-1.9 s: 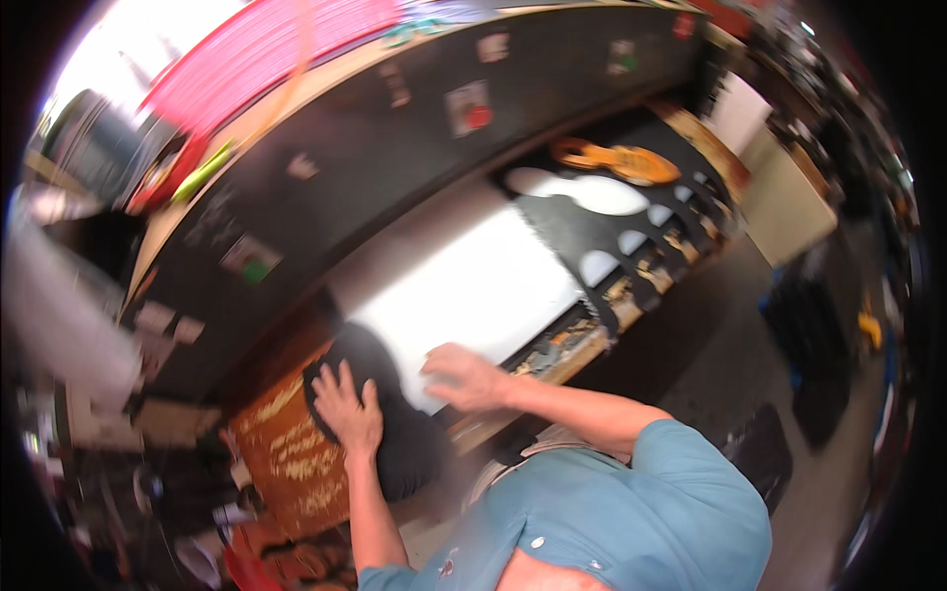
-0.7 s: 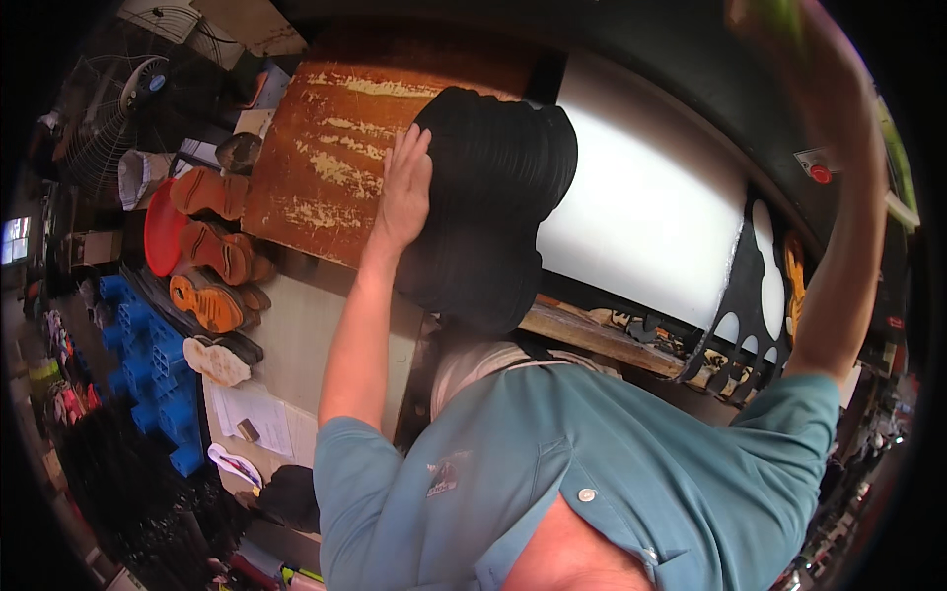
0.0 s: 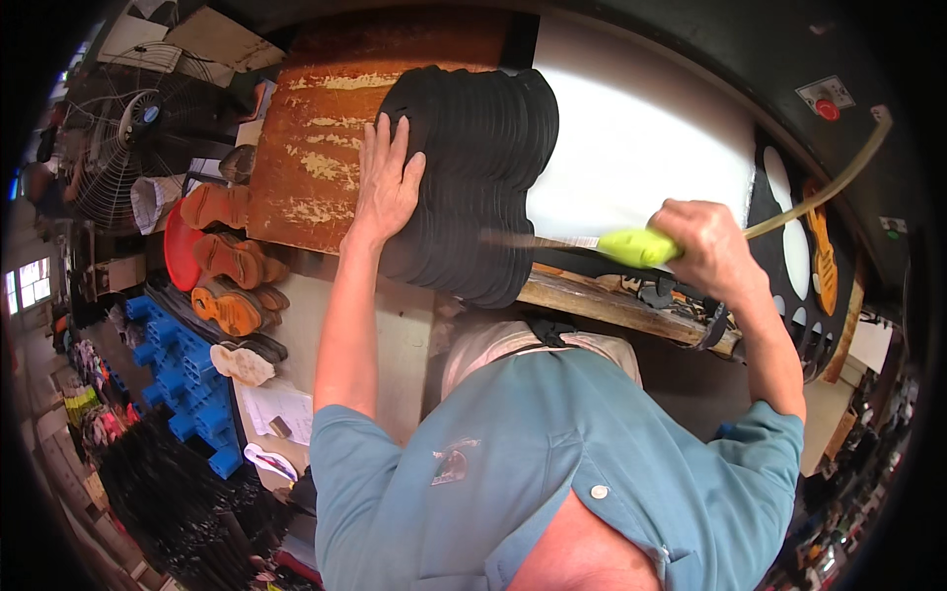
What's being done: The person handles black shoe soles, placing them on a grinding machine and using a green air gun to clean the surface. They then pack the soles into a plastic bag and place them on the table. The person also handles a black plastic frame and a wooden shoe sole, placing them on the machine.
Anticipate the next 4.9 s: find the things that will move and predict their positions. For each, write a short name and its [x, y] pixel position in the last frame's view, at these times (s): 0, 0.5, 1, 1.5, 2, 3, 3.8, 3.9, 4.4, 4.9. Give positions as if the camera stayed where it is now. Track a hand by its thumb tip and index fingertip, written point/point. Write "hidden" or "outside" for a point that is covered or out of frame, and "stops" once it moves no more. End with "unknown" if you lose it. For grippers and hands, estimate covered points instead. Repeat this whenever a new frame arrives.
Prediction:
stack of black shoe soles: [462, 185] [461, 181] [451, 171] [451, 176] [450, 174] [447, 171] [442, 164] [441, 162] [439, 158] [434, 153]
green air gun: [639, 247] [686, 234] [693, 213] [618, 258] [672, 201] [567, 233] [659, 199] [661, 219] [675, 255] [632, 197]
right hand: [668, 229]/[669, 221] [699, 233]/[702, 226] [704, 218]/[707, 212] [644, 257]/[643, 246] [682, 211]/[682, 202] [601, 239]/[597, 223] [664, 205]/[674, 197] [672, 231]/[675, 222] [690, 254]/[692, 244] [646, 204]/[649, 193]

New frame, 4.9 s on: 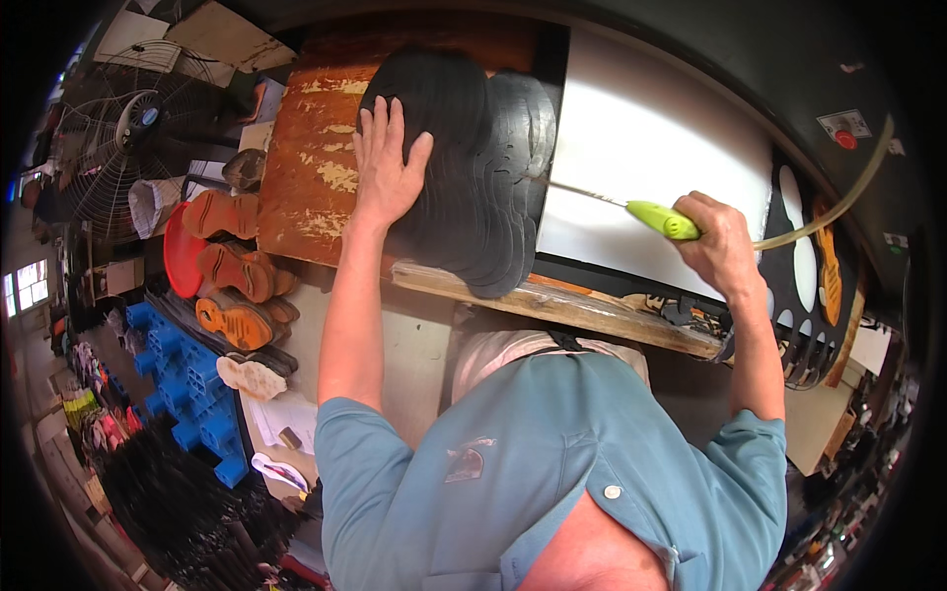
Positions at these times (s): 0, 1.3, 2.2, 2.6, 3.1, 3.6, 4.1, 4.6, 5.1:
stack of black shoe soles: [459, 165] [448, 168] [452, 162] [453, 157] [440, 155] [432, 152] [451, 141] [461, 161] [444, 157]
green air gun: [663, 220] [694, 269] [590, 141] [579, 97] [613, 66] hidden hidden hidden hidden
left hand: [425, 137]/[396, 100] [397, 126]/[379, 95] [387, 126]/[376, 100] [390, 127]/[379, 101] [379, 128]/[366, 102] [379, 130]/[360, 109] [364, 128]/[341, 107] [383, 121]/[358, 94] [384, 126]/[354, 110]
right hand: [673, 226]/[677, 215] [713, 279]/[715, 265] [597, 155]/[613, 152] [589, 112]/[597, 109] [602, 113]/[654, 84] unknown

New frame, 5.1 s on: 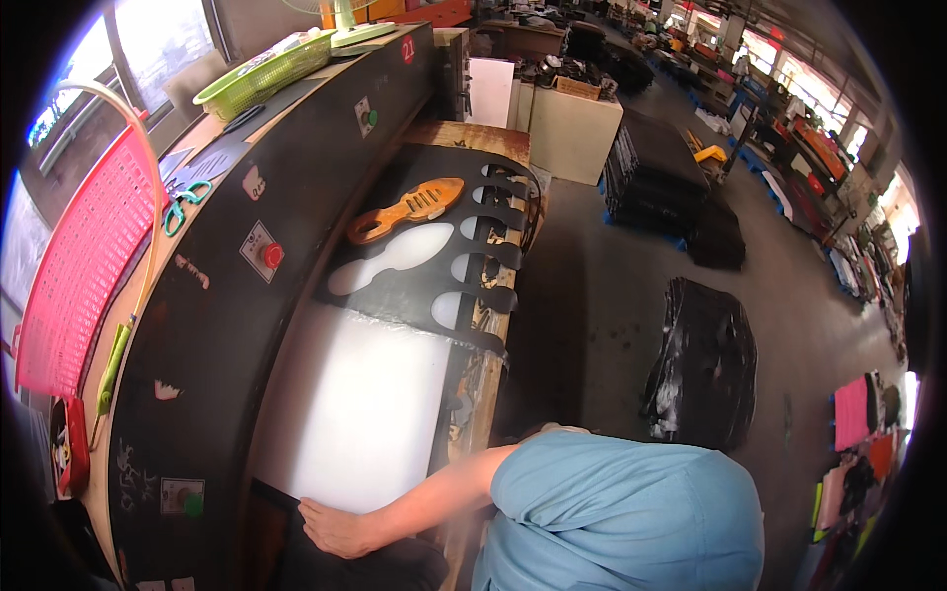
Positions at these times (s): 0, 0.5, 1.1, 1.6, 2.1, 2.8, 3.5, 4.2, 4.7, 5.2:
stack of black shoe soles: [358, 567] [363, 571] [357, 586] [348, 587] [331, 582] outside outside outside outside outside
left hand: outside outside outside outside outside [362, 587]/outside [359, 582]/outside outside outside outside
right hand: [325, 543]/[304, 520] [333, 553]/[324, 532] outside/[309, 566] [325, 589]/[302, 555] [286, 536]/[265, 506] [306, 567]/[291, 551] [307, 567]/[324, 574] outside [361, 573]/[331, 580] [380, 573]/[345, 580]

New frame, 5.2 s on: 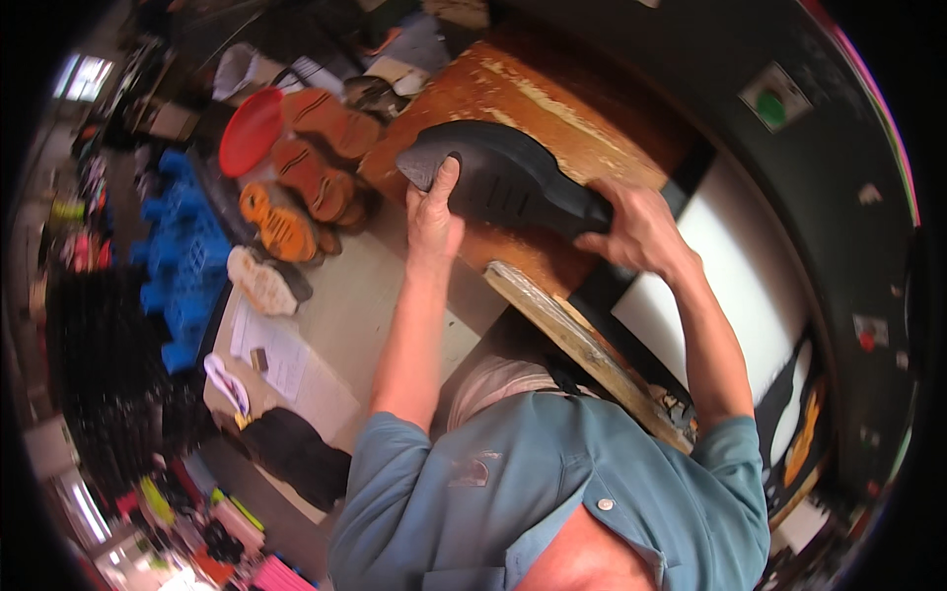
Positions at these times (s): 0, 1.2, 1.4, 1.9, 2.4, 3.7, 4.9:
stack of black shoe soles: [503, 180] [282, 459] [281, 459] [292, 458] [295, 460] [287, 455] [287, 455]
left hand: [445, 165]/[448, 146] [247, 446]/[244, 435] [249, 444]/[246, 432] [254, 453]/[259, 438] [263, 454]/[263, 441] [334, 346]/[335, 332] [364, 367]/[355, 344]
right hand: [585, 242]/[589, 193] [303, 492]/[312, 456] [307, 500]/[312, 457] [267, 445]/[287, 410] [257, 449]/[289, 415] outside [301, 278]/[302, 236]

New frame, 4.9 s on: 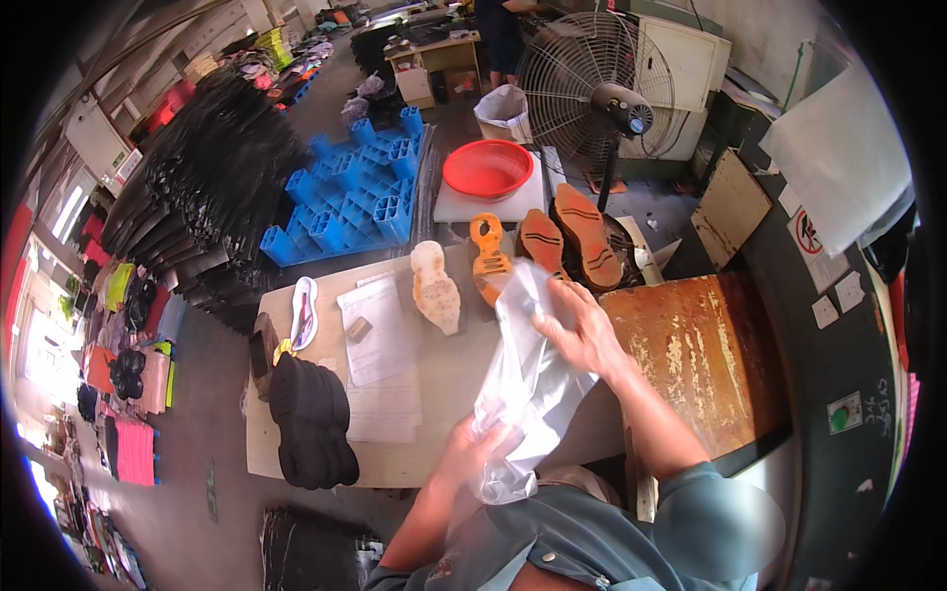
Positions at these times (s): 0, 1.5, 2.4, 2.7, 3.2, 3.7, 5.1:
clear plastic bag: [525, 381] [426, 458] [414, 432] [405, 452] [356, 477] [315, 477] [315, 432]
left hand: [503, 426]/[508, 405] [412, 448]/[422, 447] [379, 449]/[371, 429] [370, 489]/[371, 478] [302, 492]/[305, 472] [276, 491]/[276, 475] [309, 523]/[302, 492]
right hand: [538, 333]/[548, 304] [430, 468]/[447, 469] [437, 492]/[438, 474] [484, 407]/[479, 392] [463, 470]/[445, 439] [377, 519]/[392, 480] [339, 378]/[324, 354]

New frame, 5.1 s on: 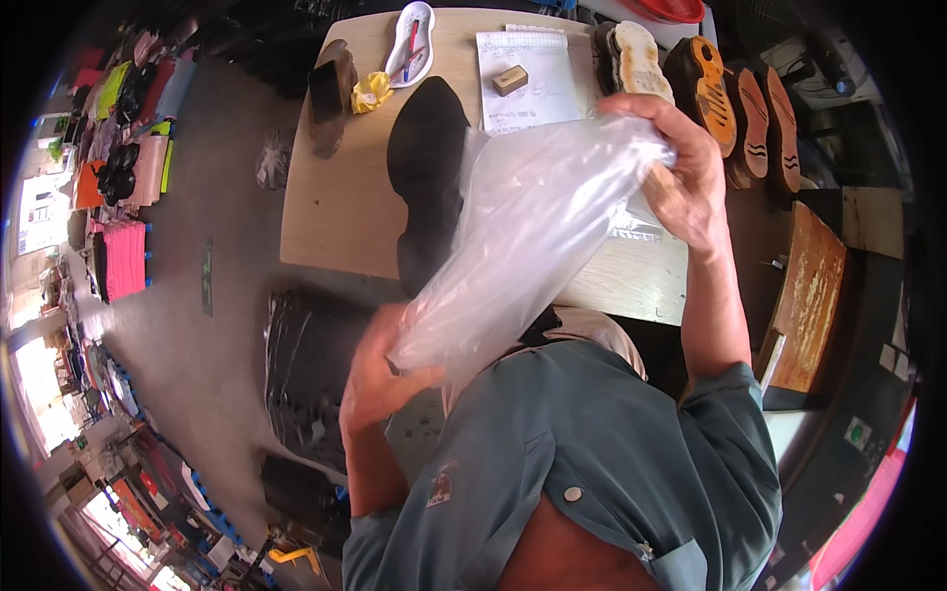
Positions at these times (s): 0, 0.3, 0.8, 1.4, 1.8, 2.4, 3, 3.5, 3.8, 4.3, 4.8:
clear plastic bag: [525, 229] [473, 206] [434, 159] [463, 154] [453, 189] [443, 217] [460, 205] [452, 199] [452, 200] [452, 202] [461, 212]
left hand: [443, 373]/[424, 317] [450, 237]/[436, 197] [393, 178]/[399, 162] [391, 124]/[405, 140] [396, 205]/[400, 198] [403, 304]/[415, 279] [434, 310]/[436, 294] [436, 303]/[435, 277] [416, 287]/[405, 269] [438, 325]/[427, 324] [418, 288]/[413, 285]
right hand: [641, 162]/[616, 110] [509, 118]/[486, 51] [488, 95]/[494, 83] [506, 87]/[528, 95] [506, 178]/[505, 176] [497, 279]/[484, 255] [503, 271]/[515, 255] [476, 317]/[482, 314] [496, 306]/[502, 302] [487, 299]/[496, 297] [488, 311]/[494, 302]

